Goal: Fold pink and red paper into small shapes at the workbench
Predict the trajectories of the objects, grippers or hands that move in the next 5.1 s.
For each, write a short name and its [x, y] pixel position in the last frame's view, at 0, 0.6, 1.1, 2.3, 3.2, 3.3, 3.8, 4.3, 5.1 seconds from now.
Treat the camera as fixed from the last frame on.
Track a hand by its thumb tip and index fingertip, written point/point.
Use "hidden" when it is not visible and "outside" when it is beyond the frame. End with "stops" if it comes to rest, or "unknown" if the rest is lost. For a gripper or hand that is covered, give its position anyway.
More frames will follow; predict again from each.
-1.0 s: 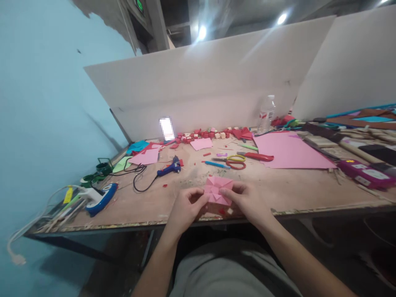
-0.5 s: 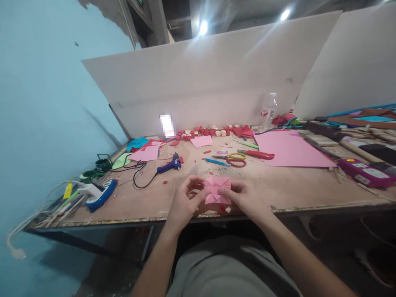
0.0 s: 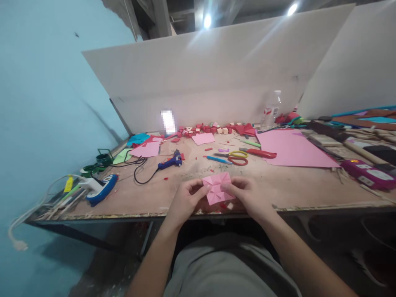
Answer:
folded pink origami paper: [218, 188] [218, 186] [218, 182] [216, 185] [211, 183] [211, 183] [213, 183] [214, 172] [210, 161]
left hand: [212, 185]/[210, 190] [211, 187]/[211, 189] [201, 183]/[197, 188] [207, 188]/[208, 180] [206, 184]/[208, 185] [207, 184]/[209, 185] [204, 182]/[207, 185] [205, 171]/[206, 173] [206, 155]/[205, 153]
right hand: [220, 184]/[221, 190] [218, 184]/[220, 191] [225, 179]/[226, 186] [219, 184]/[219, 190] [221, 182]/[218, 179] [221, 182]/[218, 180] [224, 183]/[228, 186] [227, 170]/[233, 165] [209, 153]/[207, 153]

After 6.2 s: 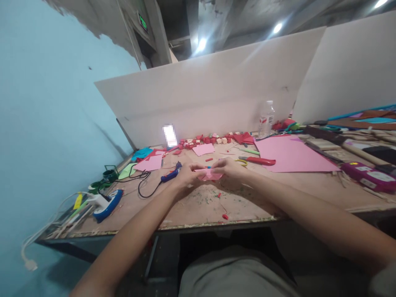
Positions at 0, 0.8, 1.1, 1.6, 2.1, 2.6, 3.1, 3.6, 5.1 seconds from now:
right hand: [208, 169]/[208, 167] [208, 173]/[209, 173] [208, 172]/[208, 171] [207, 173]/[208, 172] [208, 172]/[208, 170] [210, 170]/[210, 168] [209, 171]/[208, 167] [210, 170]/[209, 167] [209, 161]/[207, 158]

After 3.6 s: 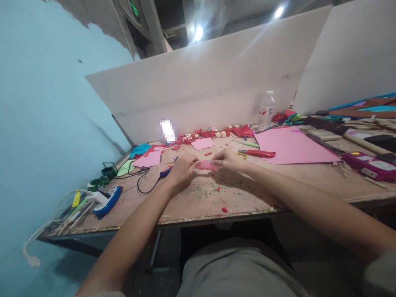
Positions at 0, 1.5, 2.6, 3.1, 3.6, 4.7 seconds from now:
right hand: [209, 164]/[209, 161] [208, 154]/[206, 152] [208, 162]/[208, 161] [208, 160]/[207, 159] [207, 162]/[206, 162] [207, 168]/[207, 167]

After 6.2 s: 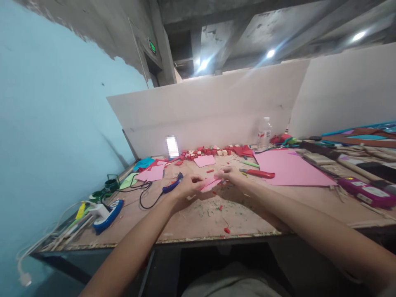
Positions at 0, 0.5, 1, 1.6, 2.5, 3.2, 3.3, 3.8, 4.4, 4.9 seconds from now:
left hand: [207, 183]/[207, 180] [210, 173]/[209, 171] [210, 183]/[209, 183] [211, 184]/[207, 180] [207, 178]/[206, 181] [208, 177]/[203, 180] [207, 177]/[203, 179] [208, 176]/[206, 179] stops
right hand: [213, 174]/[212, 173] [208, 168]/[207, 167] [207, 177]/[208, 181] [209, 176]/[212, 183] [209, 177]/[210, 181] [210, 176]/[212, 183] [210, 177]/[211, 183] [210, 177]/[210, 183] [207, 178]/[207, 180] [209, 177]/[209, 180]

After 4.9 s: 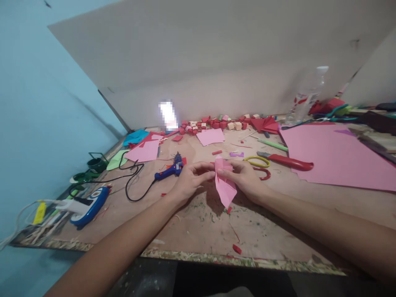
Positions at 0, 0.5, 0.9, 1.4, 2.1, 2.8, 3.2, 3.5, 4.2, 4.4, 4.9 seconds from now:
left hand: [219, 174]/[216, 170] [220, 176]/[217, 171] [220, 176]/[217, 172] [222, 180]/[216, 173] [219, 179]/[213, 174] [213, 175]/[215, 178] [212, 177]/[215, 181] [214, 174]/[214, 178] [217, 176]/[213, 179] [216, 173]/[213, 175] [220, 178]/[216, 174]
right hand: [217, 171]/[216, 172] [217, 171]/[217, 173] [215, 172]/[215, 173] [215, 172]/[215, 175] [217, 175]/[214, 173] [216, 176]/[216, 179] [217, 176]/[221, 180] [216, 175]/[217, 178] [215, 177]/[213, 177] [214, 176]/[215, 177] [217, 171]/[218, 172]

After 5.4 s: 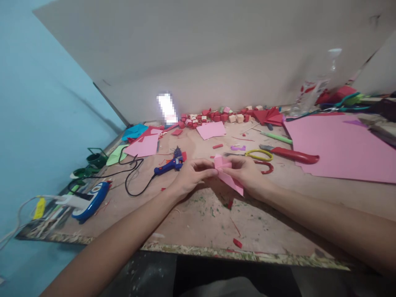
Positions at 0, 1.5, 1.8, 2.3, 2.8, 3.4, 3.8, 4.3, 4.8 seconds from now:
folded pink origami paper: [227, 175] [218, 177] [215, 178] [218, 180] [219, 183] [214, 180] [216, 185] [217, 178] [213, 174]
left hand: [222, 173]/[216, 171] [209, 168]/[211, 172] [208, 167]/[211, 171] [212, 167]/[214, 173] [215, 172]/[217, 171] [213, 170]/[216, 170] [214, 173]/[215, 175] [211, 167]/[207, 167] [212, 169]/[207, 169]
right hand: [217, 170]/[218, 170] [219, 165]/[219, 166] [216, 170]/[216, 168] [212, 172]/[214, 172] [212, 171]/[219, 168] [213, 170]/[214, 169] [212, 169]/[214, 171] [220, 172]/[212, 172] [218, 180]/[209, 183]

